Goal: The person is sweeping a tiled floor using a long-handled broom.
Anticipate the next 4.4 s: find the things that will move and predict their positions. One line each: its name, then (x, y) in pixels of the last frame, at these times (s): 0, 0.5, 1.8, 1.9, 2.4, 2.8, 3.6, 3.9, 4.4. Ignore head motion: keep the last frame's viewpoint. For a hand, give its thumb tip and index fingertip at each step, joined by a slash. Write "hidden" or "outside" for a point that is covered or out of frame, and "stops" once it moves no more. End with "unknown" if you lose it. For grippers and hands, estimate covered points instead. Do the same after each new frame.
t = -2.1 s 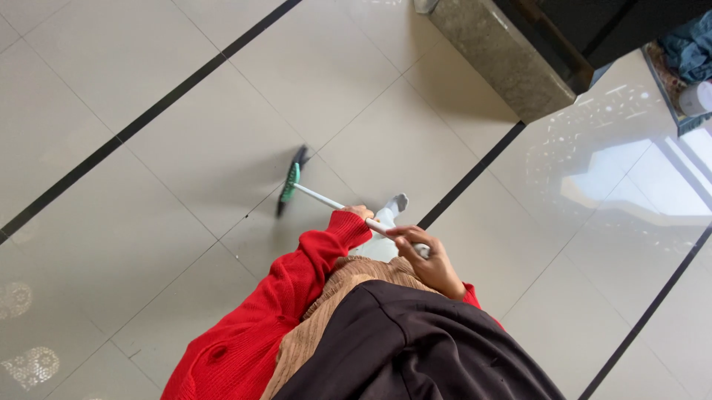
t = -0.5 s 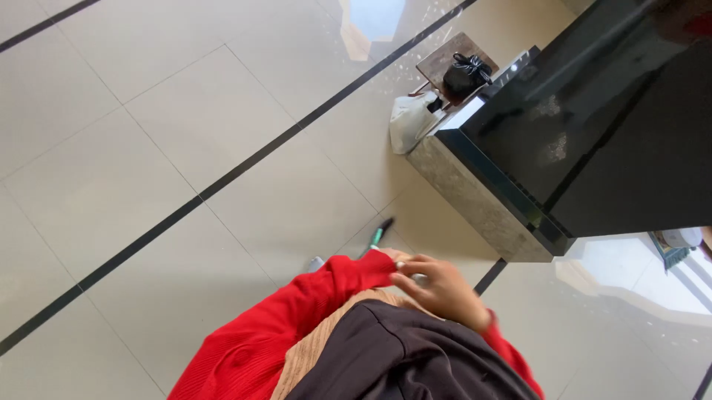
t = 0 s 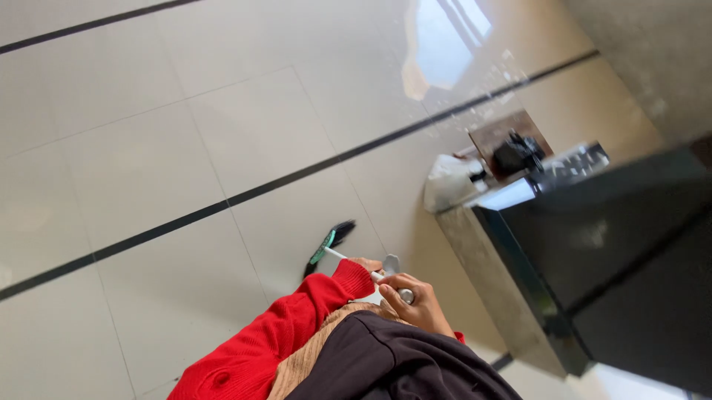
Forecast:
green-headed broom with white handle: (335, 253) (361, 198) outside outside outside outside outside outside outside
left hand: (380, 276)/(379, 274) (408, 197)/(399, 206) outside outside outside outside outside outside outside
right hand: (382, 288)/(380, 285) (451, 182)/(443, 189) outside outside outside outside outside outside outside

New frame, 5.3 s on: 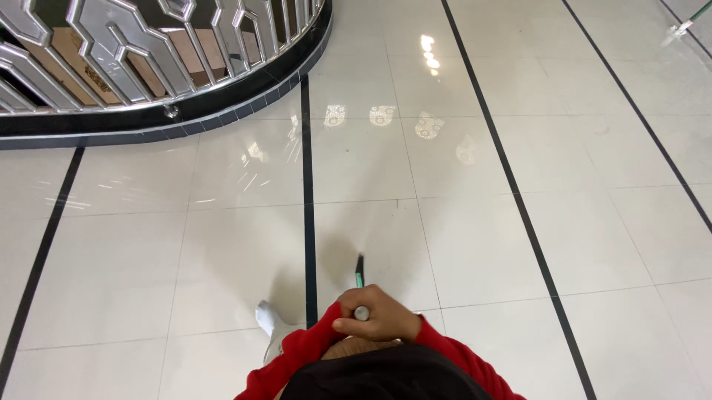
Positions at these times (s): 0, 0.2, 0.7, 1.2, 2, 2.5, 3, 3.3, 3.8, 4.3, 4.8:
green-headed broom with white handle: (360, 282) (321, 255) (189, 204) (234, 136) (220, 105) (197, 27) (113, 41) (126, 40) outside (161, 31) outside
left hand: (326, 323)/(330, 319) (337, 299)/(329, 299) (251, 210)/(247, 214) (249, 169)/(249, 173) (273, 128)/(272, 129) (234, 65)/(236, 69) (170, 67)/(173, 67) (178, 67)/(177, 76) (190, 26)/(194, 22) (215, 65)/(219, 67) (246, 20)/(251, 22)
right hand: (337, 327)/(350, 326) (372, 268)/(371, 282) (216, 199)/(221, 213) (180, 153)/(195, 162) (220, 77)/(221, 88) (179, 13)/(186, 21) (135, 14)/(138, 26) (128, 11)/(132, 24) outside outside/(191, 6) outside

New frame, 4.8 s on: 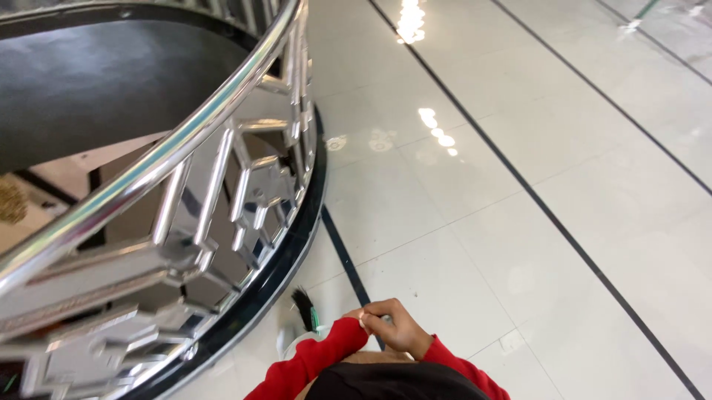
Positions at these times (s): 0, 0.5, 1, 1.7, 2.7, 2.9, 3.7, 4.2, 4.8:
green-headed broom with white handle: (316, 327) (323, 224) (319, 225) (349, 294) (420, 345) (420, 366) (401, 379) outside outside
left hand: (364, 319)/(364, 310) (347, 257)/(354, 247) (337, 280)/(344, 275) (402, 343)/(399, 335) outside outside outside outside outside
right hand: (364, 317)/(368, 332) (337, 252)/(346, 262) (325, 253)/(325, 261) (445, 340)/(424, 342) outside outside outside outside outside

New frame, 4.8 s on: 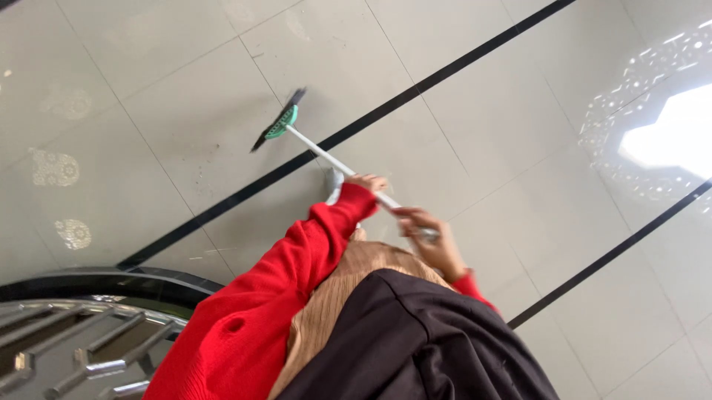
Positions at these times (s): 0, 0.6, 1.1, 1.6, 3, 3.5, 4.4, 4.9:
green-headed broom with white handle: (327, 157) (386, 98) (385, 29) (478, 4) outside outside (497, 40) (517, 126)
left hand: (378, 190)/(380, 187) (416, 144)/(418, 140) (438, 86)/(446, 83) (496, 52)/(494, 53) outside outside (471, 25)/(466, 31) (460, 92)/(462, 100)
right hand: (401, 221)/(393, 214) (394, 110)/(398, 114) (485, 55)/(472, 61) outside/(524, 3) outside outside outside outside

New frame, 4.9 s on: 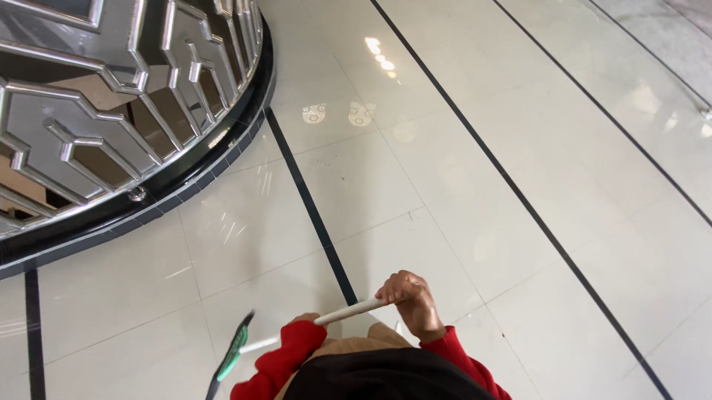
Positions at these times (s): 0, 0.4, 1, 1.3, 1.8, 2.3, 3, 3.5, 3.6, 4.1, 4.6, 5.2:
green-headed broom with white handle: (267, 342) (232, 320) (237, 233) (285, 162) (179, 114) (225, 81) (229, 58) (250, 59) (250, 48) (225, 99) (244, 131) (246, 177)
left hand: (326, 319)/(321, 325) (284, 290)/(283, 306) (289, 227)/(286, 232) (308, 195)/(312, 201) (236, 134)/(239, 131) (249, 125)/(251, 125) (265, 92)/(269, 92) (266, 98)/(268, 104) (252, 94)/(261, 96) (196, 140)/(199, 149) (222, 182)/(221, 187) (220, 225)/(223, 228)
right hand: (404, 284)/(403, 297) (329, 225)/(330, 245) (273, 202)/(282, 208) (264, 174)/(276, 174) (223, 93)/(224, 101) (193, 71)/(202, 75) (237, 37)/(242, 42) (218, 33)/(218, 36) (218, 39)/(222, 37) (184, 66)/(187, 78) (167, 150)/(165, 153) (181, 162)/(187, 171)

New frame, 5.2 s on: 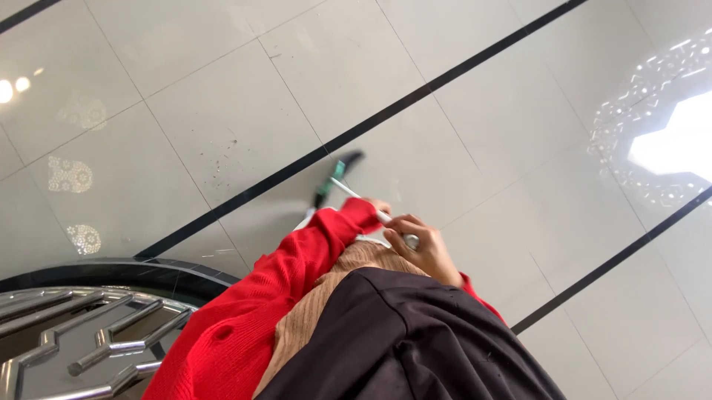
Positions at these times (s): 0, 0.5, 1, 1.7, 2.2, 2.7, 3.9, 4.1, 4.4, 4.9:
green-headed broom with white handle: (346, 189) (357, 105) (384, 54) outside outside outside outside outside outside outside
left hand: (387, 219)/(386, 218) (407, 156)/(412, 156) (403, 115)/(406, 107) (527, 14)/(535, 14) (494, 22)/(491, 21) outside outside outside outside outside
right hand: (387, 234)/(388, 231) (452, 151)/(440, 153) (400, 48)/(401, 60) outside outside outside outside outside outside outside

